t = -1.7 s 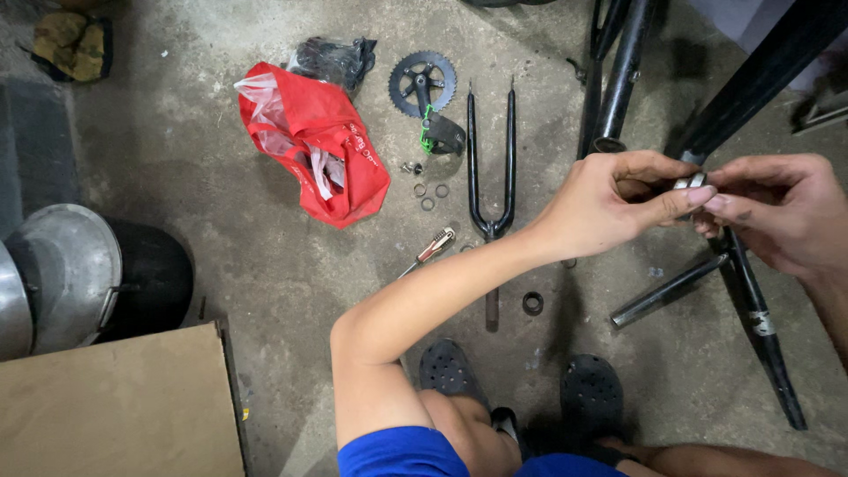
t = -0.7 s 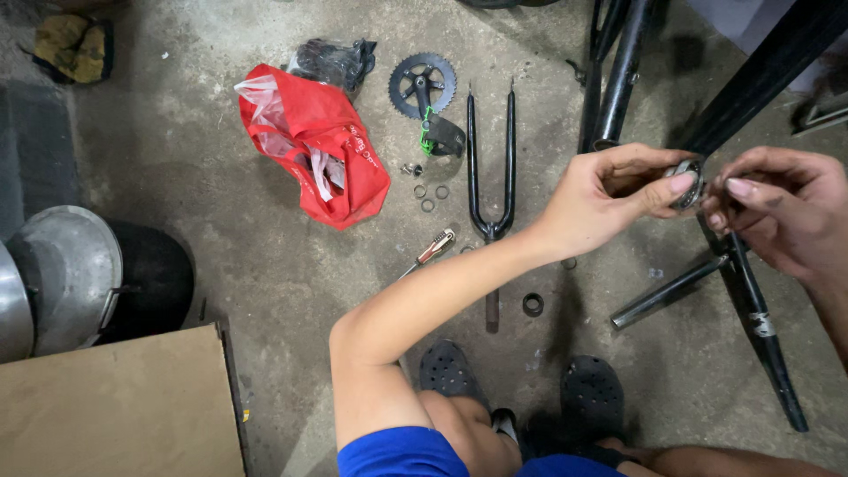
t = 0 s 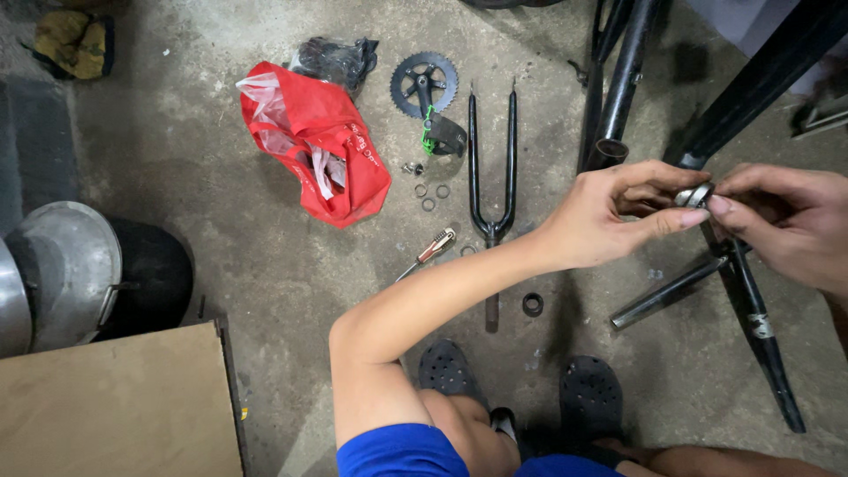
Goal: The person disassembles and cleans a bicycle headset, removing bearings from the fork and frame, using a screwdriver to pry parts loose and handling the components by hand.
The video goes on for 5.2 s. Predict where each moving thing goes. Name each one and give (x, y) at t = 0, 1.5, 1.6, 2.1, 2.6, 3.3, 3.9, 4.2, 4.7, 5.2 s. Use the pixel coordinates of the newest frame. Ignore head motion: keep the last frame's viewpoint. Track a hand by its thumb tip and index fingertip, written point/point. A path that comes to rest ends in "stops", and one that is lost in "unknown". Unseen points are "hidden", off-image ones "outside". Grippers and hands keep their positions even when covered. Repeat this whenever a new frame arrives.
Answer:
silver headset cup with ball bearing ring: (694, 197) (696, 187) (695, 187) (695, 196) (692, 183) (681, 196) (673, 190) (674, 193) (694, 207) (689, 166)
left hand: (688, 222)/(698, 184) (688, 198)/(702, 160) (687, 195)/(702, 161) (689, 202)/(702, 171) (674, 176)/(702, 159) (653, 169)/(696, 174) (649, 168)/(685, 164) (654, 177)/(683, 169) (669, 213)/(687, 180) (674, 157)/(687, 139)
right hand: (713, 208)/(707, 202) (709, 200)/(695, 195) (715, 198)/(696, 196) (711, 200)/(710, 202) (720, 191)/(706, 201) (678, 233)/(717, 166) (689, 227)/(722, 154) (669, 224)/(699, 178) (692, 233)/(719, 185) (678, 179)/(699, 128)

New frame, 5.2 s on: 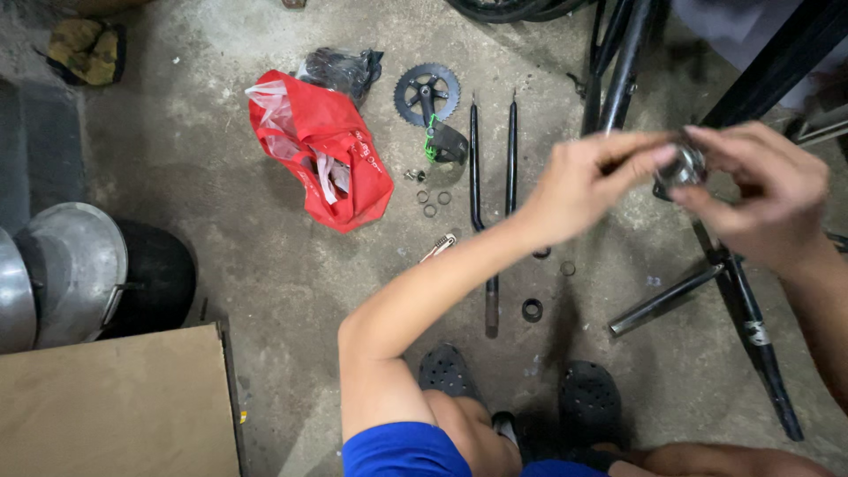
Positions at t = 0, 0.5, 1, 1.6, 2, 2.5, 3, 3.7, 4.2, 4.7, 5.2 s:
silver headset cup with ball bearing ring: (681, 167) (621, 140) (619, 149) (618, 146) (610, 152) (613, 147) (607, 150) (610, 160) hidden hidden hidden
black bicycle frame: (623, 77) (623, 77) (623, 77) (623, 77) (623, 77) (620, 63) (611, 62) (622, 72) (619, 67) (617, 68) (619, 76)
left hand: (666, 158)/(679, 142) (616, 133)/(609, 128) (609, 149)/(602, 145) (603, 162)/(606, 123) (596, 220)/(599, 146) (603, 190)/(593, 140) (600, 182)/(599, 138) (599, 158)/(603, 142) (609, 146)/(618, 134) (610, 157)/(623, 143) (613, 161)/(619, 146)
right hand: (671, 180)/(689, 131) (635, 154)/(625, 125) (632, 164)/(621, 134) (634, 165)/(624, 133) (604, 193)/(615, 130) (614, 173)/(632, 128) (619, 166)/(628, 151) (615, 168)/(625, 148) (636, 182)/(641, 152) (570, 195)/(624, 156) (570, 195)/(619, 161)

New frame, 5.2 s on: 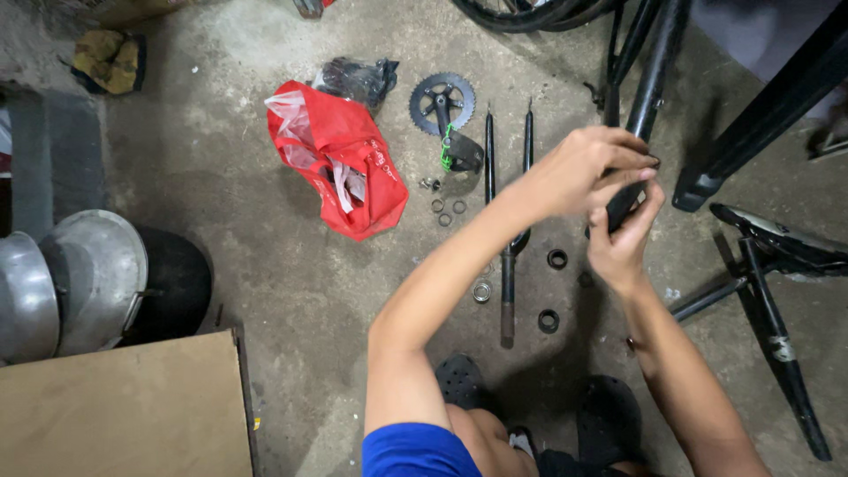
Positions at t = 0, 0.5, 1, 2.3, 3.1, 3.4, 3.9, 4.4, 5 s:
black bicycle fork: (509, 241) (509, 241) (509, 241) (509, 241) (512, 238) (522, 234) (519, 222) (511, 233) (504, 243)
black bicycle frame: (651, 87) (652, 84) (651, 83) (650, 83) (649, 81) (646, 79) (644, 80) (645, 83) (654, 67)
left hand: (643, 176)/(650, 160) (637, 181)/(652, 165) (639, 182)/(648, 160) (638, 177)/(659, 148) (647, 187)/(667, 155) (647, 182)/(663, 158) (647, 178)/(660, 151) (646, 170)/(671, 138) (689, 143)/(646, 161)
right hand: (593, 207)/(645, 173) (598, 203)/(641, 175) (594, 201)/(646, 177) (596, 204)/(647, 169) (496, 278)/(518, 267) (517, 266)/(528, 261) (520, 271)/(527, 263) (519, 282)/(529, 261) (508, 296)/(519, 279)

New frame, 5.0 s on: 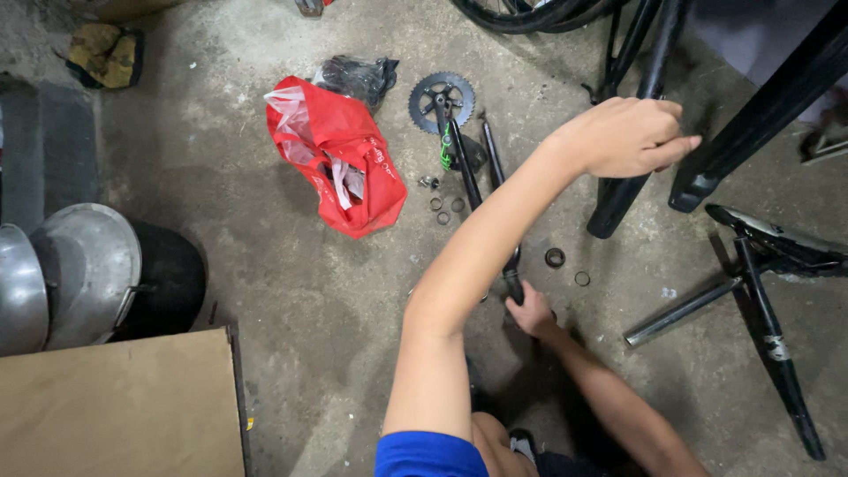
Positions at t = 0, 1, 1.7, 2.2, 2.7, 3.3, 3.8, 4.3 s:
black bicycle frame: (657, 69) (659, 79) (652, 106) (674, 148) (669, 152) (657, 151) (655, 144) (662, 160)
left hand: (691, 144)/(648, 162) (660, 168)/(642, 162) (650, 252)/(631, 224) (634, 312)/(635, 279) (617, 315)/(635, 289) (615, 311)/(636, 276) (609, 303)/(628, 271) (596, 310)/(626, 291)
right hand: (506, 298)/(517, 281) (530, 265)/(546, 249) (623, 159)/(616, 171) (632, 207)/(629, 219) (624, 200)/(623, 213) (633, 157)/(634, 166) (619, 176)/(630, 171) (624, 195)/(636, 189)

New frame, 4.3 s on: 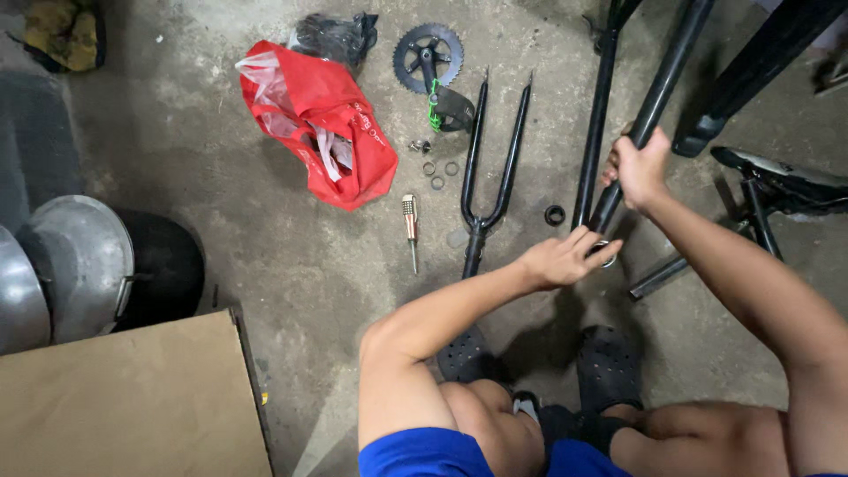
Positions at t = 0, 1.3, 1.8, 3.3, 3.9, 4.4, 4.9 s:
silver headset cup with ball bearing ring: (603, 254) (512, 243) (476, 228) (460, 227) stops
black bicycle frame: (656, 99) (577, 119) (554, 109) (542, 102) stops
left hand: (590, 262)/(620, 241) (517, 258)/(512, 233) (482, 240)/(470, 218) (451, 230)/(455, 220) stops
right hand: (617, 141)/(629, 133) (545, 138)/(555, 142) (517, 131)/(531, 130) (498, 135)/(508, 134) (498, 143)/(509, 146) (498, 148)/(506, 150) (504, 139)/(506, 144)

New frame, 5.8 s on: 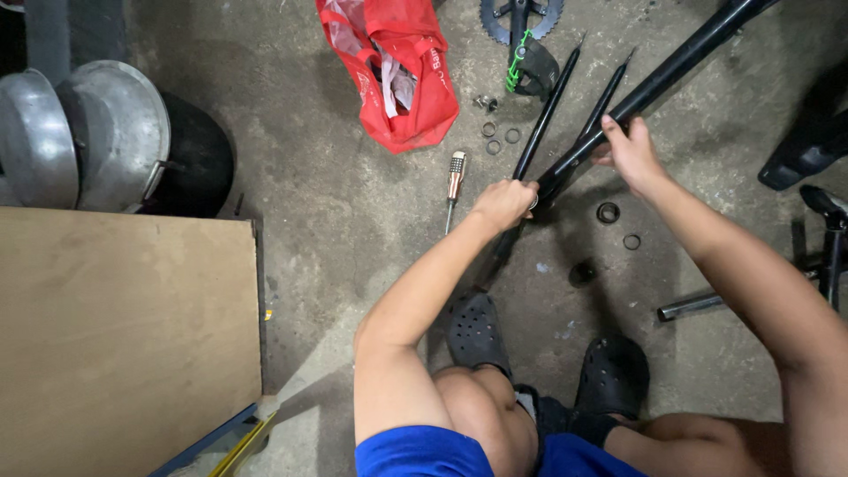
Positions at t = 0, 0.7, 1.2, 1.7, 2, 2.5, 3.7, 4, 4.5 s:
black bicycle frame: (656, 82) (658, 91) (650, 91) (656, 91) (657, 91) (655, 93) (648, 94) stops
left hand: (530, 214)/(526, 194) (527, 209)/(531, 193) (544, 210)/(535, 185) (544, 207)/(526, 185) (547, 206)/(529, 185) (546, 201)/(536, 188) (555, 188)/(541, 186) (552, 186)/(526, 186) (540, 192)/(516, 187)
right hand: (607, 117)/(609, 120) (592, 144)/(602, 142) (583, 143)/(597, 146) (590, 142)/(604, 142) (590, 143)/(604, 141) (594, 143)/(606, 140) (590, 141)/(602, 142) stops

